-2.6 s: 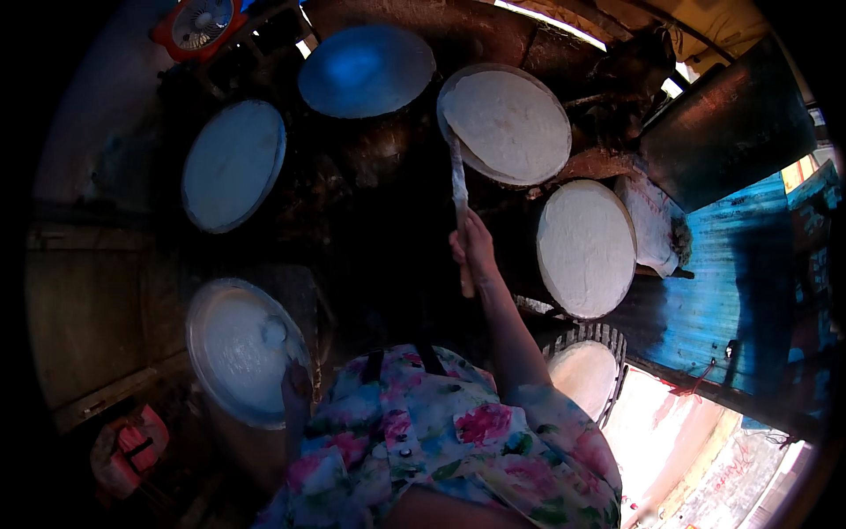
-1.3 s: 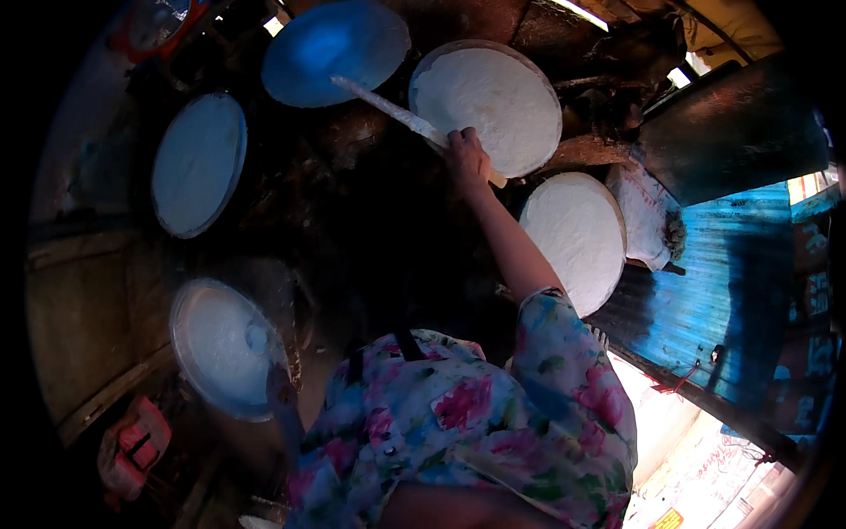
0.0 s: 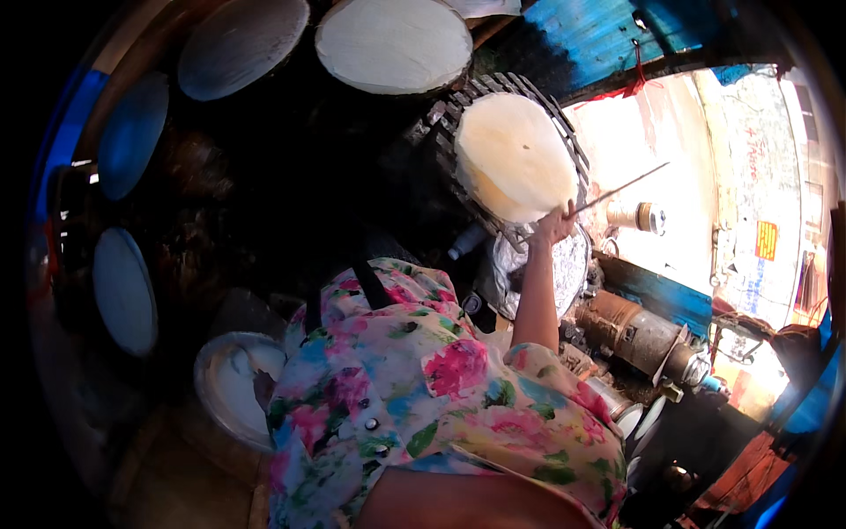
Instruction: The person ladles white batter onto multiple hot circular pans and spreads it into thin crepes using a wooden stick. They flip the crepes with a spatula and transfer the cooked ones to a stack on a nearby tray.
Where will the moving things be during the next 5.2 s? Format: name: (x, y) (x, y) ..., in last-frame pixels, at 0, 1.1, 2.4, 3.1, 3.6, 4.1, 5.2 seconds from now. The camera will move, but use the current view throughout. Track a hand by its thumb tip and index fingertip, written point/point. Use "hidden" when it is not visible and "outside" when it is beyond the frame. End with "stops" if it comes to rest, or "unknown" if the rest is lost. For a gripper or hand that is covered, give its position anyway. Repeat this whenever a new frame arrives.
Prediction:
long batter-coated spatula: (601, 198) (254, 324) (200, 381) (194, 221) (330, 41) (301, 54) (275, 34)
metal ladle with yellow handle: (252, 366) (292, 362) (258, 427) (211, 349) (221, 56) (261, 32) (218, 44)
thin round crepe: (516, 156) hidden hidden (499, 118) stops
left hand: (252, 377)/(253, 370) (314, 364)/(311, 371) (280, 433)/(275, 413) (236, 378)/(241, 361) (210, 100)/(214, 102) (250, 54)/(252, 61) (223, 72)/(219, 74)
right hand: (559, 208)/(564, 202) (257, 294)/(259, 296) (221, 340)/(203, 348) (232, 207)/(227, 212) (338, 38)/(334, 39) (302, 59)/(303, 55) (291, 52)/(295, 44)

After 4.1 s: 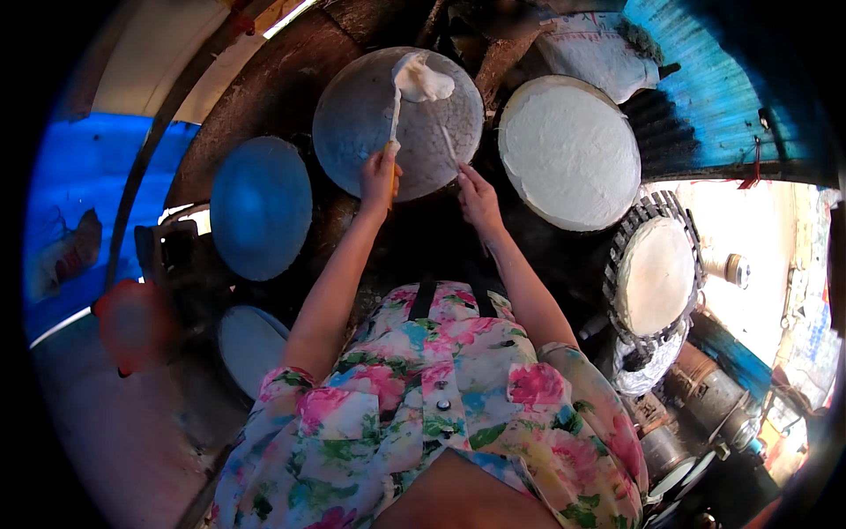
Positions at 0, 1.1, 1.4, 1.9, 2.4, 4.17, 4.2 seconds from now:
long batter-coated spatula: (457, 165) (415, 126) (418, 127) (444, 100) (400, 120) (430, 114) (426, 123)
metal ladle with yellow handle: (395, 122) (339, 133) (350, 131) (358, 124) (330, 119) (372, 208) (372, 211)
left hand: (390, 155)/(390, 158) (359, 175)/(351, 172) (356, 180)/(345, 176) (363, 172)/(350, 163) (342, 174)/(336, 169) (393, 261)/(379, 252) (395, 261)/(381, 253)
right hand: (462, 177)/(458, 163) (441, 157)/(442, 142) (438, 150)/(439, 135) (447, 134)/(447, 123) (432, 143)/(428, 129) (461, 107)/(444, 101) (459, 113)/(443, 107)

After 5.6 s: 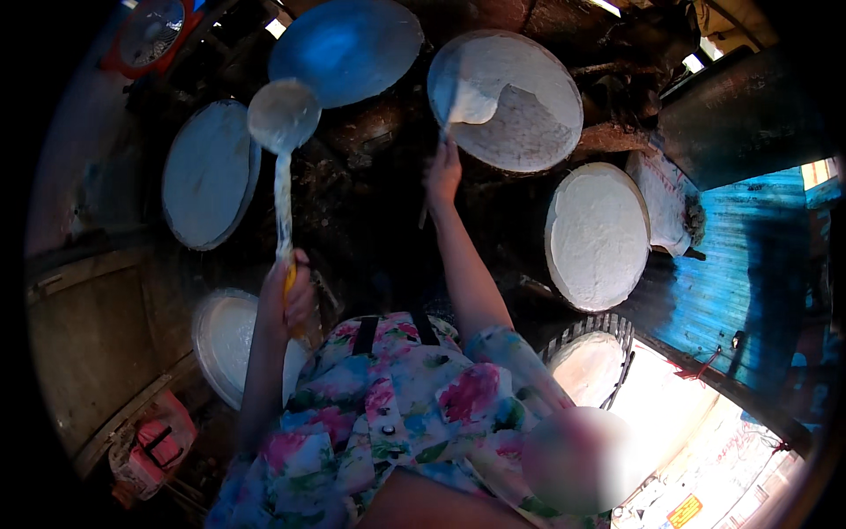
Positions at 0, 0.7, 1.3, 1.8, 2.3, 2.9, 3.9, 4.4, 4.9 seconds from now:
long batter-coated spatula: (444, 132) (469, 162) (461, 166) (503, 178) (527, 124) (544, 161) (533, 168) (478, 159) (523, 161)
metal ladle with yellow handle: (283, 198) (312, 218) (355, 197) (370, 190) (386, 175) (413, 185) (455, 113) (484, 115) (475, 91)
left hand: (285, 260)/(305, 259) (314, 290)/(333, 271) (333, 266)/(352, 260) (357, 263)/(367, 257) (362, 243)/(377, 241) (394, 232)/(406, 234) (447, 124)/(450, 143) (462, 120)/(485, 136) (449, 112)/(477, 119)
right hand: (441, 149)/(444, 138) (461, 176)/(466, 163) (464, 185)/(467, 172) (490, 212)/(505, 193) (518, 130)/(529, 119) (534, 173)/(544, 165) (526, 191)/(537, 174) (470, 195)/(479, 179) (517, 190)/(526, 177)

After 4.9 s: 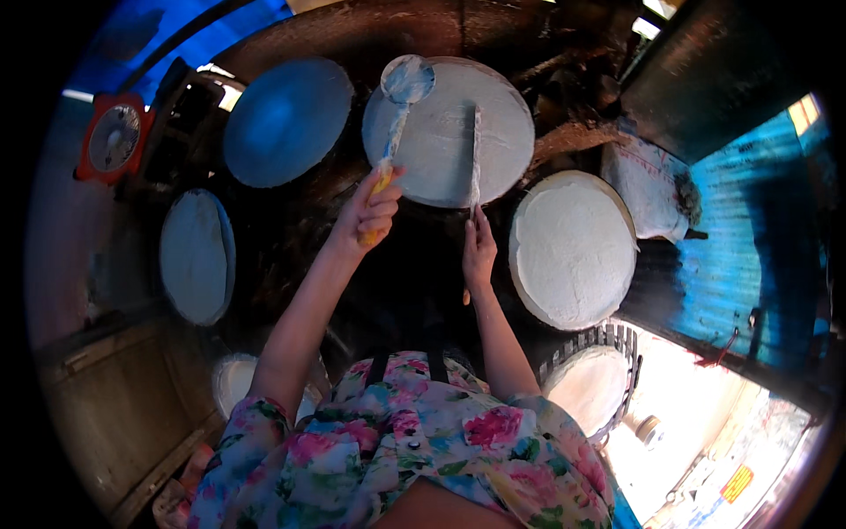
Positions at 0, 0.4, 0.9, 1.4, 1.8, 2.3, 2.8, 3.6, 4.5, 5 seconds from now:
long batter-coated spatula: (475, 192) (475, 194) (376, 248) (207, 225) (193, 285) (134, 148) (435, 361) (598, 428) (281, 397) (282, 389)
metal ladle with yellow handle: (393, 143) (293, 261) (257, 401) (258, 429) (252, 431) (242, 424) (251, 412) (233, 418) (282, 427) (287, 413)
thin round crepe: (196, 257) (196, 257) (196, 257) (196, 257) (196, 253) (212, 167) (629, 373) (580, 375) stops
left hand: (373, 171)/(402, 171) (287, 295)/(314, 291) (268, 426)/(281, 417) (276, 449)/(278, 436) (273, 451)/(270, 434) (258, 445)/(260, 429) (251, 423)/(259, 417) (237, 425)/(245, 420) (296, 437)/(300, 433) (294, 421)/(301, 412)
right hand: (473, 223)/(481, 207) (479, 220)/(484, 204) (380, 288)/(378, 280) (240, 241)/(237, 227) (206, 250)/(202, 250) (161, 177)/(171, 150) (699, 421)/(707, 407) (569, 426)/(567, 429) (298, 399)/(297, 392) (287, 390)/(287, 383)

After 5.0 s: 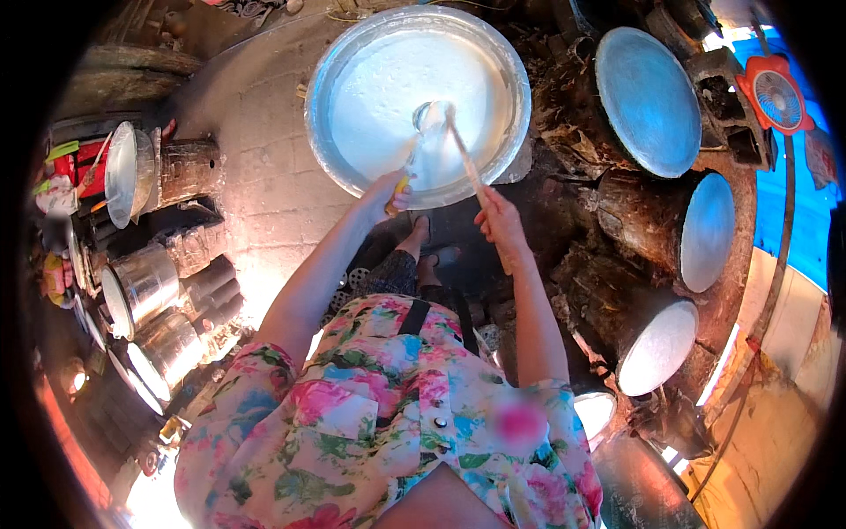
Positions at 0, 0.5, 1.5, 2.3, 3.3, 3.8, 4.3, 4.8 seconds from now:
long batter-coated spatula: (476, 183) (471, 191) (547, 157) (587, 211) (689, 280) (683, 285) (692, 264) (700, 271)
metal ladle with yellow handle: (414, 156) (408, 166) (337, 219) (400, 155) (709, 238) (713, 233) (716, 189) (700, 169)
left hand: (403, 168)/(414, 178) (389, 184)/(418, 187) (315, 227)/(353, 232) (353, 192)/(372, 207) (702, 236)/(691, 234) (699, 222)/(705, 214) (701, 193)/(698, 182) (681, 174)/(680, 164)
right hand: (483, 200)/(479, 189) (491, 222)/(480, 206) (541, 219)/(545, 194) (588, 248)/(579, 225) (686, 291)/(684, 280) (676, 289)/(678, 287) (684, 269)/(687, 267) (692, 274)/(693, 273)

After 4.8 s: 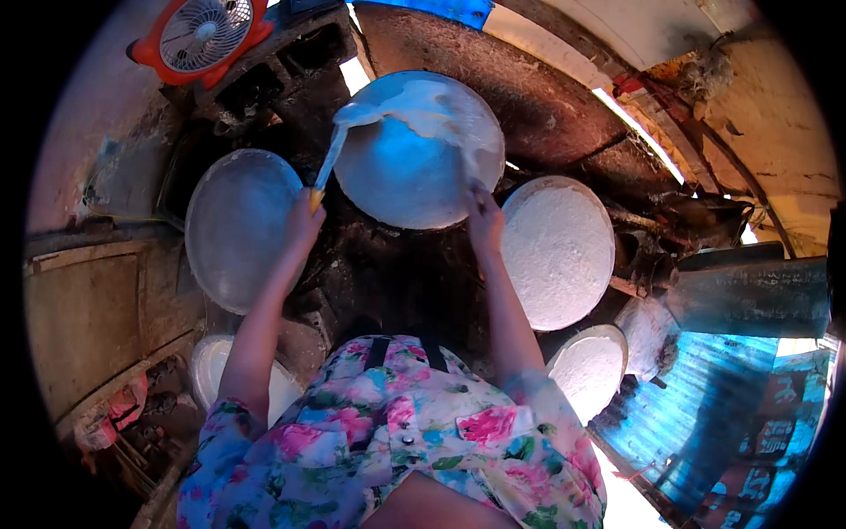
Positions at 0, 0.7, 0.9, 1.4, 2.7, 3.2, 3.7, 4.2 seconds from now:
long batter-coated spatula: (472, 175) (482, 181) (431, 175) (438, 179) (435, 163) (469, 149) (427, 203) (364, 223)
metal ladle with yellow handle: (330, 156) (323, 179) (368, 148) (346, 182) (354, 213) (373, 237) (311, 260) (239, 364)
left hand: (327, 202)/(320, 192) (321, 232)/(315, 222) (353, 194)/(346, 182) (348, 240)/(339, 231) (352, 269)/(342, 261) (369, 294)/(356, 283) (336, 315)/(336, 308) (279, 392)/(283, 397)
right hand: (467, 197)/(473, 184) (464, 199)/(469, 186) (442, 188)/(444, 177) (451, 195)/(452, 178) (479, 178)/(467, 166) (490, 173)/(483, 157) (425, 225)/(426, 201) (365, 230)/(368, 213)

